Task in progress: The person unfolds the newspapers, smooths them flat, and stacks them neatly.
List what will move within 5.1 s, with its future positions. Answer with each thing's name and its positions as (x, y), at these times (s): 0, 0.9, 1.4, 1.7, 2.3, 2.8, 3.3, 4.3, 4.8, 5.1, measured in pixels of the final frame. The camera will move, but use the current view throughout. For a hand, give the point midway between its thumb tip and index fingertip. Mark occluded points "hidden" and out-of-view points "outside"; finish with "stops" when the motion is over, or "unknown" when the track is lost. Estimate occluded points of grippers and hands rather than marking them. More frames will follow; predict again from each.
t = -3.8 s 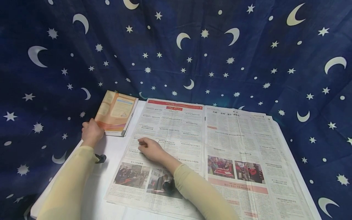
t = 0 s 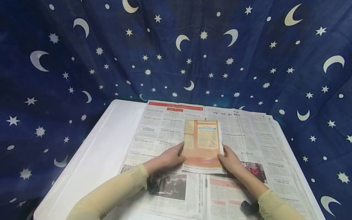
newspaper with orange back page: (203, 146) (203, 145) (202, 144) (202, 143) (200, 142) (198, 138) (189, 139) (183, 140) stops
left hand: (187, 150) (187, 155) (187, 156) (187, 156) (187, 155) (187, 133) (172, 121) (154, 127) (150, 129) (149, 130)
right hand: (221, 150) (222, 148) (221, 147) (220, 152) (212, 158) (198, 149) (174, 144) (190, 153) (216, 147) (223, 144)

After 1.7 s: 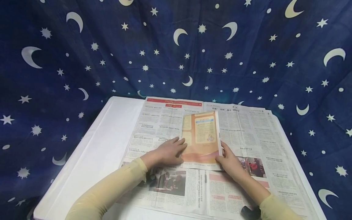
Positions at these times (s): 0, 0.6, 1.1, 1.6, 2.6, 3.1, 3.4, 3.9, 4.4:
newspaper with orange back page: (201, 140) (199, 139) (197, 135) (188, 136) (182, 137) (181, 139) (181, 139) (186, 142) (192, 145)
left hand: (186, 153) (186, 152) (186, 130) (171, 118) (152, 124) (148, 126) (148, 127) (152, 130) (158, 132)
right hand: (219, 149) (211, 155) (198, 146) (173, 141) (189, 150) (215, 143) (222, 140) (225, 141) (230, 144)

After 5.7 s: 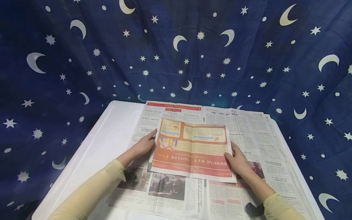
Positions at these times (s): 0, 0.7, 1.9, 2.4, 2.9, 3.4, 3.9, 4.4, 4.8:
newspaper with orange back page: (191, 149) (192, 149) (195, 145) (194, 143) (194, 143) (193, 140) (194, 141) (196, 142) (195, 148)
left hand: (157, 135) (164, 140) (163, 126) (159, 125) (162, 120) stops
right hand: (230, 147) (234, 145) (227, 136) (229, 129) (229, 125) (229, 124) (232, 125) stops

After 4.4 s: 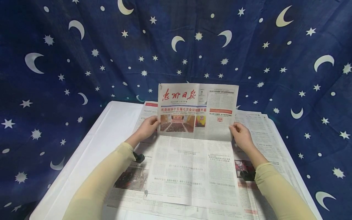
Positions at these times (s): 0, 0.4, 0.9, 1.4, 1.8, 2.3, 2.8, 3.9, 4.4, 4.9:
newspaper with orange back page: (194, 142) (193, 148) (193, 152) stops
left hand: (162, 120) (160, 118) (161, 121) (161, 122) (161, 123) (184, 138) (200, 154) (200, 156) unknown
right hand: (232, 126) (230, 128) (229, 132) (230, 132) (230, 132) (230, 132) (230, 132) (235, 147) (232, 144) (230, 143)

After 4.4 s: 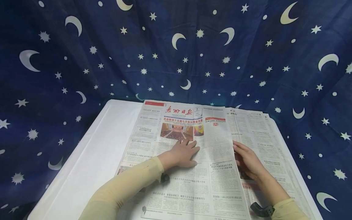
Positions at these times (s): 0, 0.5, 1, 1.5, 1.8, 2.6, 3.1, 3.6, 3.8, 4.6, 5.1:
right hand: (233, 144) (231, 143) (230, 144) (233, 144) (234, 144) (234, 143) (233, 139) (225, 134) (219, 133) (220, 133) (241, 132)

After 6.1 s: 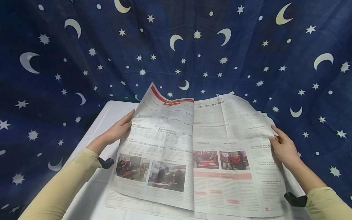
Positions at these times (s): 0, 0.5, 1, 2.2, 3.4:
newspaper with orange back page: (194, 150) (198, 151) (201, 152) (202, 154) (205, 156)
left hand: (133, 115) (130, 119) (132, 125) (133, 132) (134, 133)
right hand: (276, 131) (287, 137) (290, 142) (288, 153) (290, 157)

